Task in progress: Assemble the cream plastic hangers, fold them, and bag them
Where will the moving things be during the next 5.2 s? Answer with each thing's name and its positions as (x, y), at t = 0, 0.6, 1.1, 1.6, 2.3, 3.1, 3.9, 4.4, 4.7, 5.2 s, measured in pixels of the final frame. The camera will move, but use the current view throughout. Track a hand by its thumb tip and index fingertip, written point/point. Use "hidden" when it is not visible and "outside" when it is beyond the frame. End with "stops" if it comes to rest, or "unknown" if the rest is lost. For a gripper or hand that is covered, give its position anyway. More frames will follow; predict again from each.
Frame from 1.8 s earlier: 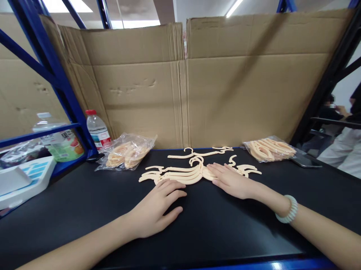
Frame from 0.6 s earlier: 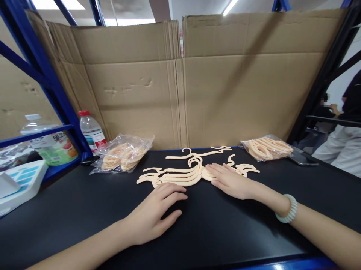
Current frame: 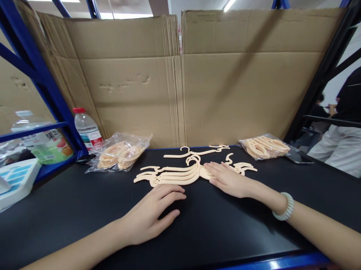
cream plastic folding hanger: (190, 154) (190, 154) (190, 154) (190, 154) (190, 154) (189, 154) (205, 148) (210, 159) (209, 162) (204, 165)
cream plastic hanger end piece: (219, 146) (219, 146) (217, 147) (212, 148) (200, 152) (161, 161) (138, 163) (149, 167) (152, 166) (145, 170)
left hand: (175, 211)/(188, 200) (183, 206)/(190, 201) (189, 208)/(196, 204) (190, 210)/(197, 206) (186, 193)/(190, 182) (171, 168)/(168, 174) (158, 167)/(156, 166) (165, 173)/(162, 175) (167, 175)/(164, 176) (164, 182)/(156, 179)
right hand: (211, 180)/(203, 166) (210, 180)/(203, 166) (217, 145)/(217, 145) unknown

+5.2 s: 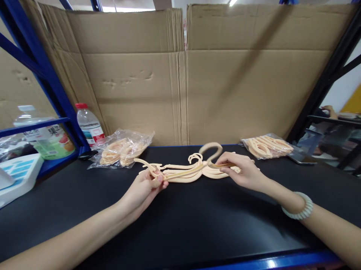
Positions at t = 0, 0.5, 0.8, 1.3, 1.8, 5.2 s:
cream plastic folding hanger: (208, 163) (204, 148) (201, 158) (202, 177) (199, 168) (195, 162)
left hand: (167, 179)/(159, 175) (168, 173)/(168, 174) (190, 231)/(205, 232) (183, 211)/(193, 205) (187, 209)/(188, 175) (179, 189)/(182, 176)
right hand: (222, 167)/(218, 168) (219, 161)/(215, 159) (219, 168)/(214, 167) (223, 181)/(223, 183) (206, 173)/(204, 159) (213, 178)/(205, 164)

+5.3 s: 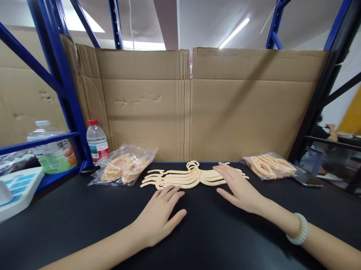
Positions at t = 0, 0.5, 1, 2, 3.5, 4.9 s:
left hand: (184, 211)/(186, 196) (184, 212)/(187, 195) (182, 210)/(187, 199) (186, 220)/(194, 208) (181, 206)/(187, 190) (179, 196)/(177, 183)
right hand: (220, 189)/(213, 171) (221, 184)/(219, 172) (226, 184)/(219, 175) (226, 185)/(225, 188) (226, 192)/(223, 190) (225, 191)/(219, 182)

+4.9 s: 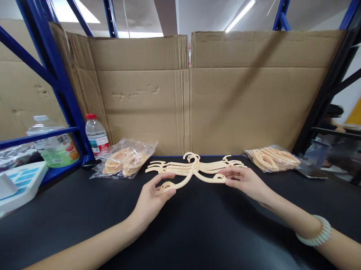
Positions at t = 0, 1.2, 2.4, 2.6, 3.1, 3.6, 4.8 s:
cream plastic folding hanger: (193, 172) (196, 197) (195, 203) (194, 203) (195, 201) stops
left hand: (177, 188)/(175, 176) (191, 200)/(190, 193) (185, 202)/(187, 183) (184, 204)/(190, 192) (183, 210)/(193, 201) (183, 209)/(192, 200) (180, 203)/(186, 198)
right hand: (224, 184)/(219, 174) (210, 208)/(197, 197) (213, 212)/(201, 189) (215, 210)/(201, 194) (215, 216)/(199, 201) (215, 215)/(199, 201) (217, 207)/(207, 202)

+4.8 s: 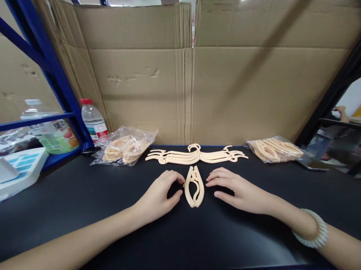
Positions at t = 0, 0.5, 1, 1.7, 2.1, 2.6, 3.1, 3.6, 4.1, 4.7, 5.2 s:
cream plastic folding hanger: (200, 159) (200, 159) (200, 159) (200, 159) (200, 159) (200, 159) (202, 161) (209, 141) (207, 141) (194, 157) (194, 156)
left hand: (179, 190)/(185, 185) (179, 191)/(186, 186) (177, 191)/(186, 184) (176, 190)/(185, 183) (176, 188)/(183, 180) (176, 187)/(182, 179) (175, 187)/(182, 180) (173, 181)/(178, 173) (162, 169)/(158, 159) (176, 175)/(180, 164) (176, 172)/(178, 168)
right hand: (216, 194)/(205, 189) (215, 198)/(202, 189) (215, 203)/(200, 188) unknown

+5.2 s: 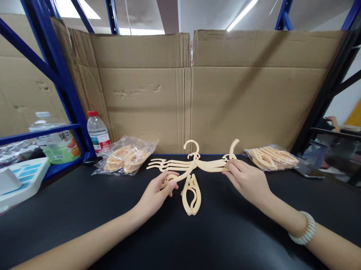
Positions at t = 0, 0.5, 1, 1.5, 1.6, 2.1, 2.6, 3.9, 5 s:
cream plastic folding hanger: (195, 165) (194, 164) (194, 165) (196, 180) (197, 187) (192, 199) (198, 181) (197, 187) (205, 191)
left hand: (178, 181)/(179, 177) (178, 180)/(179, 179) (178, 180)/(179, 180) (175, 177)/(171, 172) (177, 178)/(172, 171) (184, 183)/(182, 180) (186, 192)/(187, 179) (189, 206)/(195, 182) (187, 209)/(196, 196)
right hand: (226, 170)/(226, 170) (226, 171)/(219, 170) (228, 171)/(220, 169) (226, 172)/(222, 164) (225, 171)/(222, 158) (210, 202)/(199, 194) (214, 196)/(203, 180) (216, 208)/(201, 184) (215, 204)/(205, 189)

